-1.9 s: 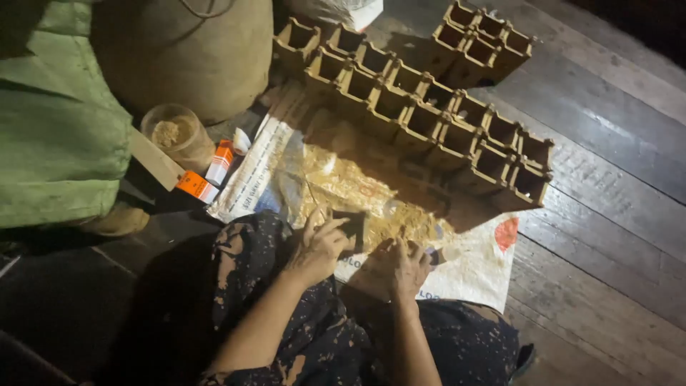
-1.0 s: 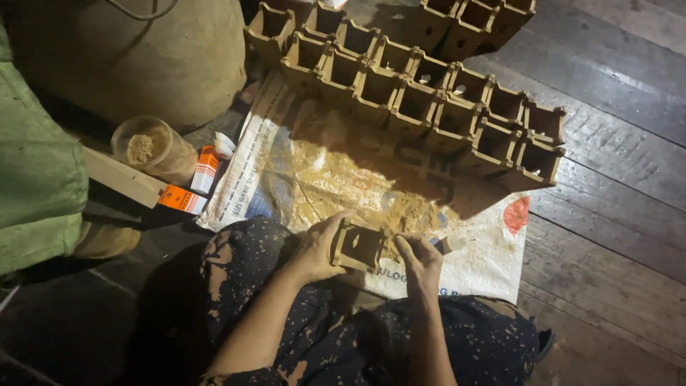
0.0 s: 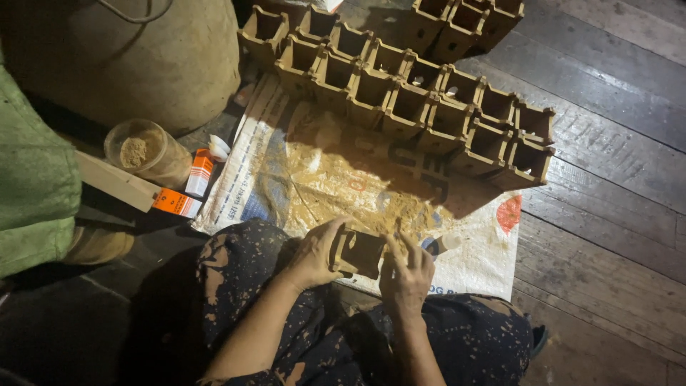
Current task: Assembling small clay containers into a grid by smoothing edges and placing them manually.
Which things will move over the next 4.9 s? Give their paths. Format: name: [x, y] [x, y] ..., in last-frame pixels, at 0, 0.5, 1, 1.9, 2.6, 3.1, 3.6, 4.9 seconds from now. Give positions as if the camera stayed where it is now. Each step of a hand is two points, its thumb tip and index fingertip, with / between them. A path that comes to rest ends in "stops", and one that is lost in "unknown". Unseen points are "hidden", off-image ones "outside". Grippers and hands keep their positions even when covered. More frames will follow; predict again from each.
left hand: [341, 275]/[352, 218] [343, 274]/[349, 219] [341, 281]/[350, 222] [352, 271]/[354, 226] [349, 272]/[356, 229] [359, 277]/[358, 221] [355, 267]/[356, 215] [349, 263]/[358, 214]
right hand: [391, 253]/[389, 233] [393, 256]/[384, 235] [406, 251]/[399, 241] [364, 238]/[366, 234] [360, 228]/[368, 225] [394, 251]/[394, 250] [394, 231]/[394, 233] [365, 242]/[350, 223]

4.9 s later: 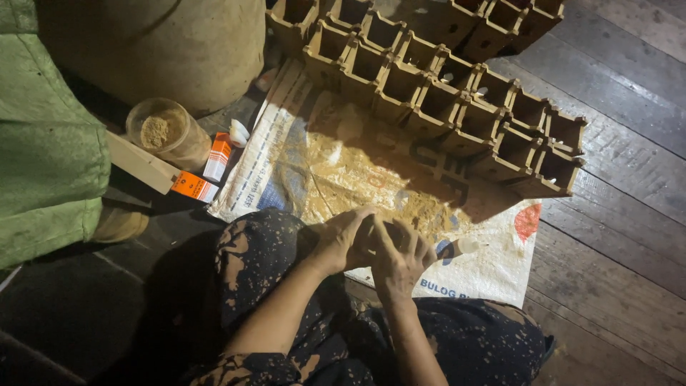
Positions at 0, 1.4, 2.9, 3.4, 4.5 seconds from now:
left hand: [367, 259]/[381, 210] [370, 260]/[369, 201] [366, 261]/[370, 202] [368, 263]/[371, 207] [372, 263]/[373, 208]
right hand: [386, 239]/[374, 220] [402, 257]/[405, 256] [410, 257]/[404, 250] [393, 264]/[397, 259] [404, 250]/[408, 248]

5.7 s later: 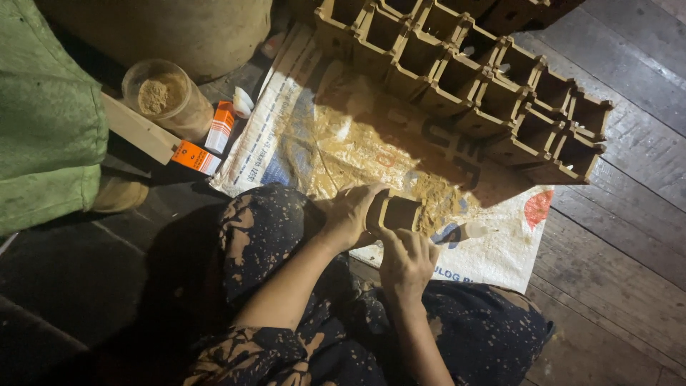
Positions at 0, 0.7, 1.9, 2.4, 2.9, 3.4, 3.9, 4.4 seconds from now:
small square brown container: [396, 216] [395, 218] [387, 213] [388, 213] [385, 214] [384, 217] [382, 222] [389, 224]
small white glue bottle: [474, 231] [474, 231] [474, 231] [474, 231] [474, 231] [474, 231] [478, 232] [436, 242]
left hand: [379, 232]/[382, 186] [378, 237]/[383, 188] [383, 241]/[380, 188] [375, 247]/[379, 188] [377, 242]/[377, 185] [371, 246]/[382, 185] [360, 247]/[377, 195] [376, 245]/[386, 189]
right hand: [387, 234]/[380, 231] [391, 255]/[378, 239] [413, 243]/[419, 238] [415, 239]/[421, 238] [407, 233]/[412, 228] [459, 235]/[490, 245] [469, 228]/[471, 226] [428, 246]/[441, 234]

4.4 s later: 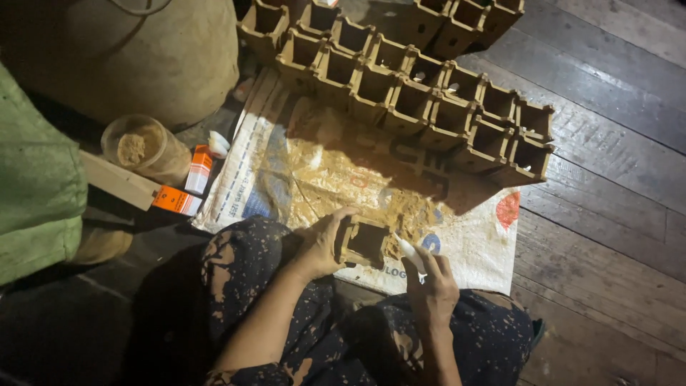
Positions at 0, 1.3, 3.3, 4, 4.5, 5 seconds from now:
small white glue bottle: [411, 255] [405, 252] [377, 244] [377, 246] [382, 253] [372, 271]
left hand: [355, 265]/[357, 211] [345, 261]/[353, 210] [334, 229]/[361, 217] [353, 228]/[367, 218] [338, 242]/[357, 211] [329, 252]/[351, 205]
right hand: [405, 260]/[415, 247] [404, 254]/[408, 243] [379, 245]/[382, 236] [378, 246]/[381, 236] [380, 254]/[386, 244] [369, 268]/[373, 261]

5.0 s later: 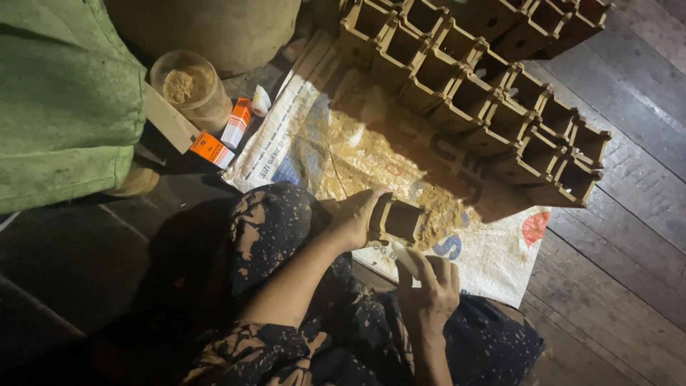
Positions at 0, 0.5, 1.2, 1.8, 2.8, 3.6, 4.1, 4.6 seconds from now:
small square brown container: [398, 221] [399, 221] [396, 217] [396, 217] [394, 214] [338, 123] [383, 167] [603, 248]
small white glue bottle: [406, 261] [403, 260] [443, 271] [433, 266] [457, 242] hidden hidden [461, 245]
left hand: [356, 232]/[389, 190] [357, 231]/[389, 192] [381, 244]/[386, 187] [383, 244]/[387, 186] [385, 240]/[382, 180] [351, 147]/[300, 124] [383, 193]/[367, 134] [386, 173]/[382, 138]
right hand: [401, 257]/[407, 251] [399, 258]/[406, 250] [436, 269]/[446, 261] [429, 262]/[439, 257] [450, 243]/[460, 241] [448, 216]/[463, 219] [411, 166]/[409, 159] [590, 242]/[594, 239]

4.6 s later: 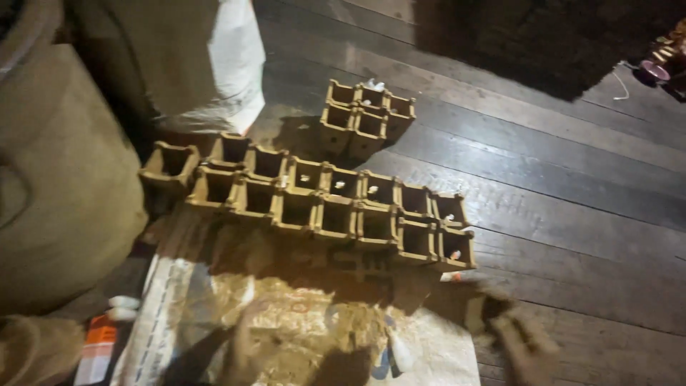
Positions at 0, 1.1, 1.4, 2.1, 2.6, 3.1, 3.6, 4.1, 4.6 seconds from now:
small square brown container: [504, 322] [514, 234] [497, 219] [494, 214] [493, 211] [494, 232] [499, 219] [483, 211] [494, 205]
left hand: [282, 341]/[266, 302] [227, 304]/[241, 307] [226, 305]/[238, 308] [234, 319]/[242, 309] [241, 323]/[244, 309] [236, 333]/[241, 310] [236, 320]/[242, 310] [264, 318]/[255, 299] [270, 311]/[263, 298]
right hand: [492, 321]/[494, 314] [522, 249]/[522, 250] [511, 225]/[512, 236] [519, 232]/[516, 212] [501, 229]/[503, 223] [485, 260]/[485, 256] [508, 231]/[512, 230] [479, 231]/[477, 221] [489, 220]/[488, 215]

